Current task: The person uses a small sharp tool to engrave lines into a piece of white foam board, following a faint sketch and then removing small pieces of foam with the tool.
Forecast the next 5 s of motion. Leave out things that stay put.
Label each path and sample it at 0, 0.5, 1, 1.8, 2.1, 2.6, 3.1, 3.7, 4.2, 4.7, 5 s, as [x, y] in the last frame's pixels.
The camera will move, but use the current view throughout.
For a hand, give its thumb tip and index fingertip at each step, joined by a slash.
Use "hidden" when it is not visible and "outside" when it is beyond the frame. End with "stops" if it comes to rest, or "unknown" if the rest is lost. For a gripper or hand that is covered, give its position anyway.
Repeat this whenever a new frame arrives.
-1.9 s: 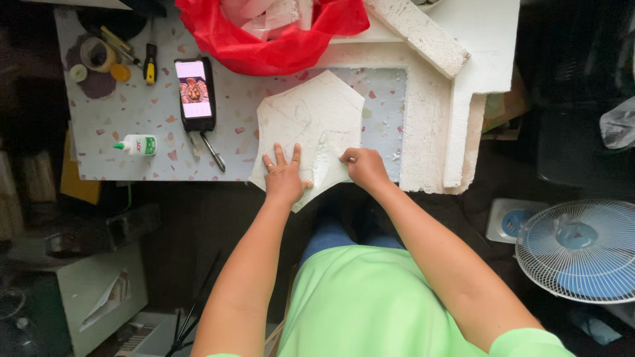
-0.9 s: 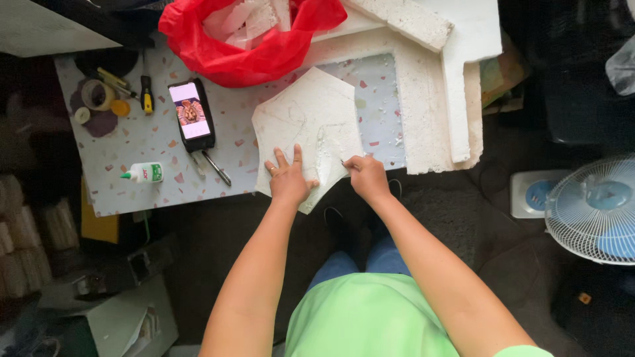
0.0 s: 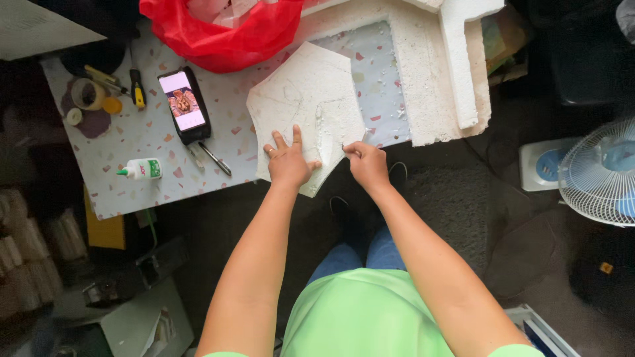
small thin metal blade: [344, 148] [344, 153] [342, 155] [340, 164] [338, 168] [342, 171] [348, 128] [349, 127] [344, 128] [349, 137] [353, 145]
left hand: [321, 166]/[295, 131] [321, 167]/[295, 131] [321, 167]/[294, 131] [321, 165]/[296, 129] [321, 166]/[295, 131] [321, 158]/[295, 129] [346, 142]/[324, 135] [341, 141]/[322, 134] [325, 143]/[318, 129] [318, 148]/[312, 129] [320, 146]/[311, 128]
right hand: [350, 155]/[344, 151] [348, 157]/[342, 152] [345, 158]/[340, 153] [344, 168]/[339, 162] [341, 172]/[337, 166] [352, 178]/[347, 172] [361, 131]/[356, 128] [362, 130]/[357, 127] [350, 132]/[345, 130] [355, 136]/[349, 135] [359, 144]/[353, 145]

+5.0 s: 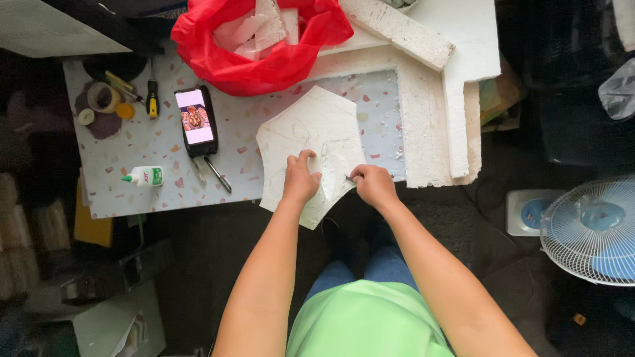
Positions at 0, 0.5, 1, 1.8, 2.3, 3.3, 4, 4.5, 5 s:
small thin metal blade: [350, 178] [347, 183] [345, 167] [343, 171] [343, 174] [340, 190] [341, 195] [350, 175] [341, 146]
small jagged white foam scrap: hidden hidden hidden hidden hidden hidden [328, 184] [313, 159] [285, 114]
left hand: [319, 176]/[313, 157] [353, 172]/[316, 157] [348, 172]/[314, 156] [345, 174]/[314, 157] [345, 177]/[315, 158] [343, 180]/[316, 158] [326, 176]/[314, 163] [315, 174]/[311, 173] [278, 116]/[282, 120]
right hand: [356, 178]/[350, 178] [353, 187]/[346, 184] [353, 170]/[345, 169] [346, 174]/[340, 173] [346, 177]/[341, 175] [349, 193]/[339, 191] [354, 198]/[346, 197] [362, 178]/[354, 176] [354, 149]/[347, 146]

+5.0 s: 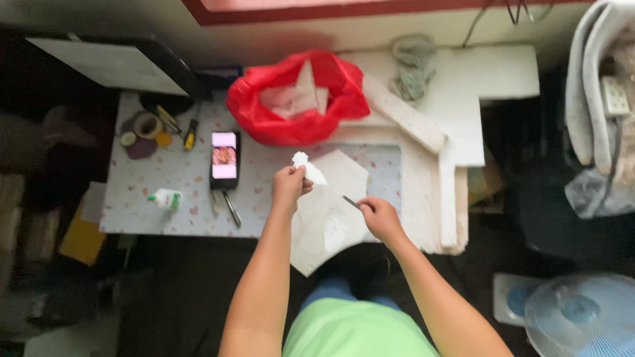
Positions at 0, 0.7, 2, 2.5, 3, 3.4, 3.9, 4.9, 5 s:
white polygonal foam board with sketch: [328, 208] [318, 206] [304, 94] [298, 82] [304, 100] [325, 139] [336, 200] [326, 205] [326, 205]
small thin metal blade: [351, 202] [366, 206] [333, 1] outside [339, 7] [411, 161] [413, 195] [383, 201] [381, 201]
small jagged white foam scrap: [309, 169] [261, 66] [261, 66] [261, 66] [261, 66] hidden hidden hidden hidden
left hand: [302, 169]/[304, 173] [290, 210]/[275, 204] [269, 135]/[293, 139] [273, 123]/[293, 123] [295, 148]/[303, 161] [303, 197]/[300, 174] [307, 244]/[299, 218] [267, 219]/[258, 211] [257, 205]/[247, 194]
right hand: [362, 207]/[356, 203] [376, 213]/[369, 213] [350, 6]/[343, 9] outside [345, 21]/[342, 28] [415, 172]/[412, 175] [419, 205]/[414, 207] [387, 209]/[387, 208] [385, 210]/[385, 209]

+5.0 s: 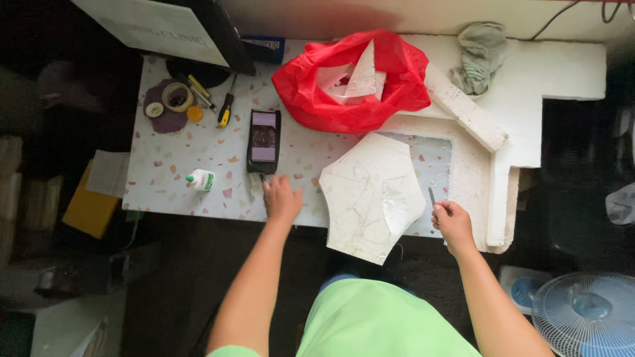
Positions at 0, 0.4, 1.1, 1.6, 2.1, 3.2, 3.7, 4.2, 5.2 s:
small thin metal blade: [432, 196] [444, 204] [438, 204] [441, 210] [441, 217] [429, 200] [432, 191] [418, 202] [430, 215]
left hand: [298, 191]/[287, 178] [268, 156]/[262, 139] [268, 159]/[261, 141] [292, 159]/[288, 143] [397, 228]/[397, 225] [345, 241]/[316, 226] [349, 244]/[325, 241] [333, 234]/[312, 227] [325, 206]/[306, 189]
right hand: [436, 206]/[434, 205] [448, 214]/[447, 212] [443, 214]/[441, 212] [446, 220]/[445, 217] [446, 225]/[445, 223] [435, 210]/[433, 205] [439, 199]/[437, 195] [424, 209]/[422, 206] [433, 222]/[433, 219]

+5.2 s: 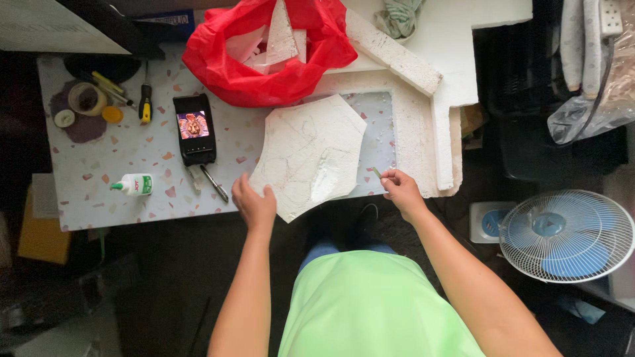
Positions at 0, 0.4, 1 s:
small thin metal blade: [378, 174] [378, 164] [375, 160]
left hand: [266, 187]/[243, 174] [308, 187]/[295, 155] [308, 188]/[297, 157]

